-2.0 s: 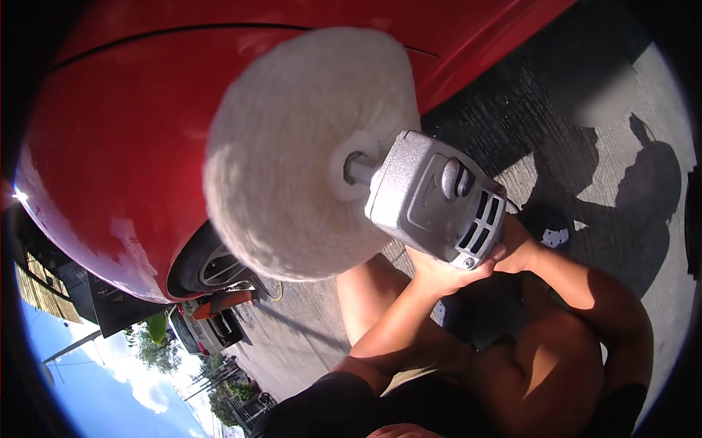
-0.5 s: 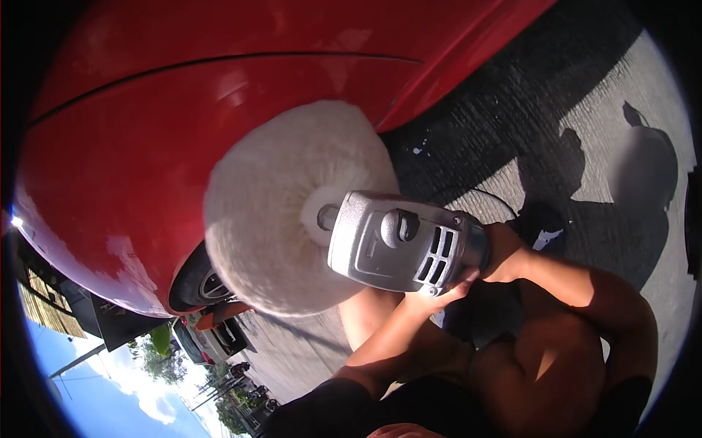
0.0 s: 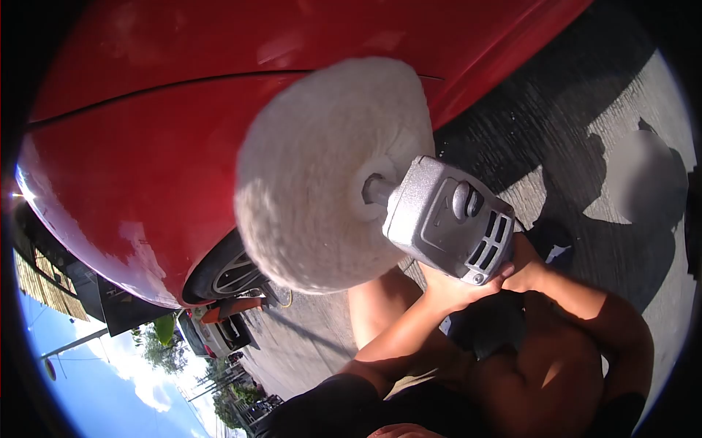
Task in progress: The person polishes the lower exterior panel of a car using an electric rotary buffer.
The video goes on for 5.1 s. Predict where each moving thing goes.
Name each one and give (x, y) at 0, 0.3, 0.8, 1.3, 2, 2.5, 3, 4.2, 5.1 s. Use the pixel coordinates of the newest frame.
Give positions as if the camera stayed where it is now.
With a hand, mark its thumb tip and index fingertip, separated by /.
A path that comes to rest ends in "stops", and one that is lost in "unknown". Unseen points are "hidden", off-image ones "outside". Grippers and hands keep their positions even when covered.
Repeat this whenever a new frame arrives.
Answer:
teal rotary buffer with white wool pad: (422, 208) (367, 255) (369, 230) (351, 253) (328, 280) (340, 278) (241, 315) (420, 201) (446, 212)
left hand: (503, 270)/(483, 232) (482, 293)/(449, 232) (497, 294)/(486, 253) (492, 319)/(440, 227) (452, 334)/(371, 225) (466, 338)/(405, 238) (382, 372)/(319, 256) (511, 268)/(490, 221) (511, 259)/(492, 228)
right hand: (483, 273)/(480, 260) (474, 284)/(477, 268) (479, 288)/(478, 271) (479, 292)/(482, 276) (479, 299)/(476, 276) (485, 307)/(482, 282) (470, 334)/(468, 287) (494, 272)/(494, 259) (502, 312)/(501, 292)

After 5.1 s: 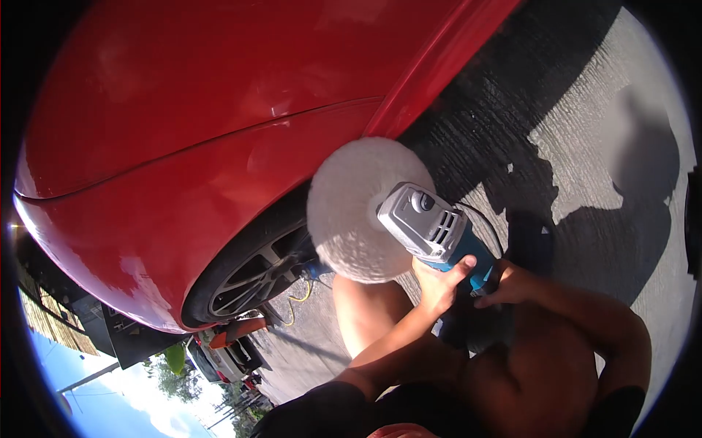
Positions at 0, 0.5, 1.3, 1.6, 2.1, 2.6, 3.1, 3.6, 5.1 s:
teal rotary buffer with white wool pad: (408, 219) (408, 225) (513, 194) (491, 235) (379, 202) (406, 201) (433, 193) (433, 213) (421, 217)
left hand: (471, 258)/(452, 229) (475, 267)/(455, 234) (500, 344)/(440, 221) (448, 377)/(387, 255) (382, 328)/(346, 256) (415, 268)/(404, 227) (442, 218)/(437, 193) (435, 246)/(436, 215) (391, 282)/(416, 228)
right hand: (479, 308)/(478, 289) (484, 306)/(482, 281) (508, 293)/(514, 261) (502, 283)/(511, 242) (467, 240)/(470, 199) (502, 226)/(502, 197) (528, 219)/(530, 202) (529, 256)/(535, 231) (535, 272)/(548, 258)

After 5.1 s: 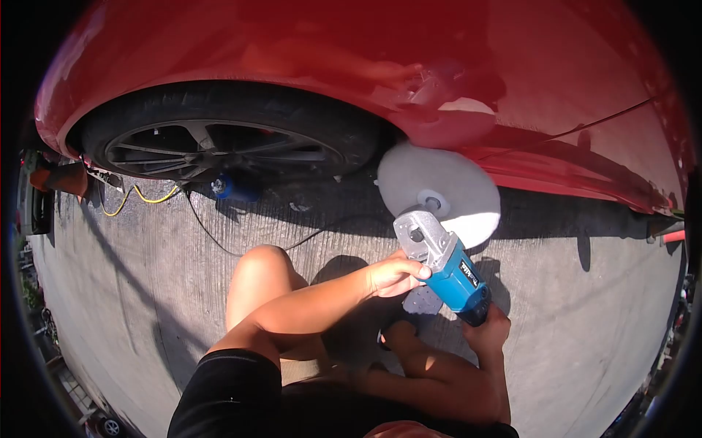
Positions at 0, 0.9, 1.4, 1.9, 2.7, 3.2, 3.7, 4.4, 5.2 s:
teal rotary buffer with white wool pad: (433, 241) (459, 255) (469, 284) (463, 288) (468, 286) (478, 279) (469, 266) (491, 255) (466, 238)
left hand: (426, 275)/(448, 249) (447, 348)/(479, 250) (444, 307)/(486, 300) (399, 323)/(473, 311) (430, 341)/(485, 314) (426, 337)/(489, 318) (433, 390)/(492, 321) (502, 286)/(513, 269) (494, 280)/(485, 248)
right hand: (466, 317)/(482, 313) (510, 340)/(526, 335) (511, 380)/(532, 378) (463, 425)/(504, 414) (494, 416)/(518, 401) (504, 411)/(526, 406) (532, 402)/(551, 387) (545, 345)/(552, 327) (539, 304)/(538, 282)

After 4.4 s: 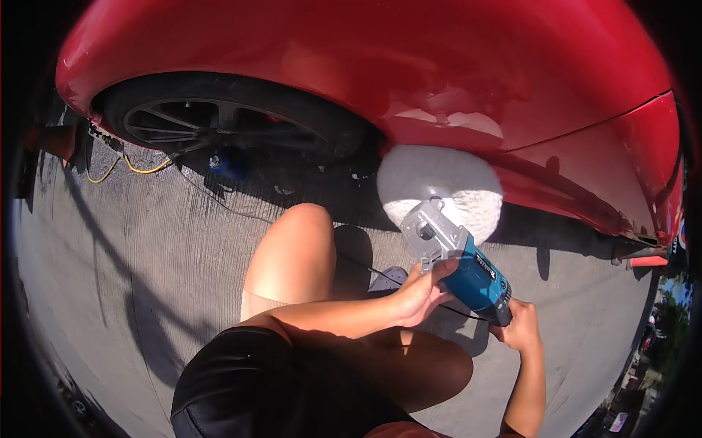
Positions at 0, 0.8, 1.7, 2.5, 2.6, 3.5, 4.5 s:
teal rotary buffer with white wool pad: (446, 241) (426, 224) (451, 198) (496, 185) (482, 176) (656, 161) hidden
left hand: (452, 260)/(464, 253) (445, 252)/(441, 232) (512, 301)/(476, 233) (549, 317)/(516, 237) (546, 319)/(526, 249) (666, 289)/(664, 187) unknown
right hand: (494, 326)/(501, 310) (489, 290)/(489, 271) (437, 292)/(438, 265) (441, 321)/(442, 283) (450, 328)/(452, 285) (522, 371)/(519, 342) (559, 376)/(553, 349)

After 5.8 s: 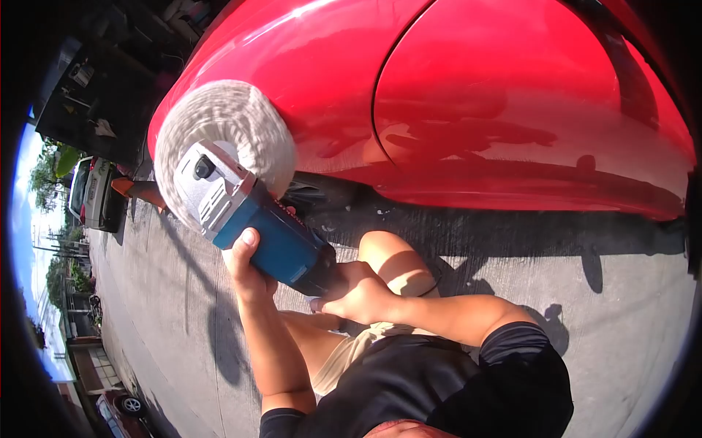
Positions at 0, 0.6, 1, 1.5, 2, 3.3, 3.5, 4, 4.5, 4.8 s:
teal rotary buffer with white wool pad: (233, 199) (331, 218) (363, 243) (427, 243) (366, 226) (283, 230) (279, 234) (399, 241) (399, 233) (407, 236)
left hand: (249, 233)/(259, 193) (381, 270)/(373, 235) (391, 273)/(386, 254) (446, 267)/(444, 252) (419, 269)/(404, 222) (309, 247)/(304, 231) (303, 248)/(299, 233) (412, 256)/(416, 244) (408, 254)/(419, 237) (417, 244)/(427, 237)
right hand: (316, 306)/(322, 289) (400, 304)/(396, 280) (430, 303)/(439, 292) (472, 303)/(479, 295) (445, 283)/(445, 266) (368, 257)/(368, 243) (364, 260)/(363, 247) (464, 283)/(473, 269) (471, 268)/(476, 254) (472, 266)/(476, 253)

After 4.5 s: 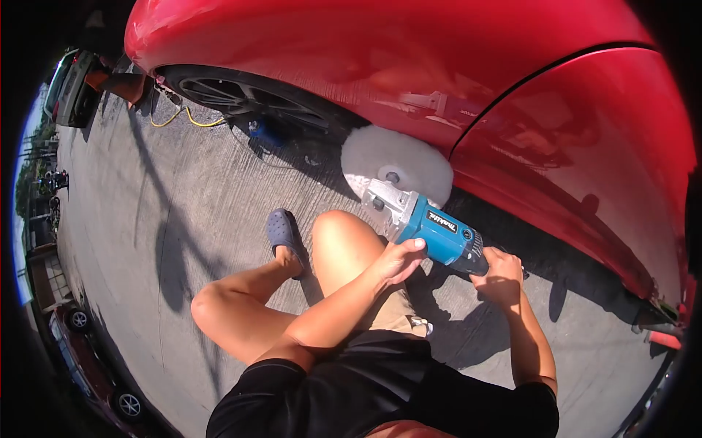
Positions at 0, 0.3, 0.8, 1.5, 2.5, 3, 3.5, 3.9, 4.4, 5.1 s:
teal rotary buffer with white wool pad: (411, 208) (414, 211) (420, 215) (407, 210) (364, 206) (360, 199) (353, 190) (354, 185) (360, 193) (374, 198)
left hand: (421, 242)/(433, 222) (428, 228)/(437, 221) (440, 231)/(442, 223) (423, 218)/(422, 213) (361, 179)/(378, 199) (355, 184)/(355, 196) (355, 169)/(354, 184) (356, 161)/(353, 178) (358, 177)/(355, 193) (371, 187)/(371, 201)
right hand: (475, 274)/(486, 262) (472, 269)/(480, 257) (472, 279)/(478, 267) (457, 274)/(459, 263) (386, 261)/(408, 249) (356, 255)/(381, 255) (348, 235)/(369, 236) (346, 228)/(369, 228) (361, 247)/(383, 239) (391, 258)/(411, 245)

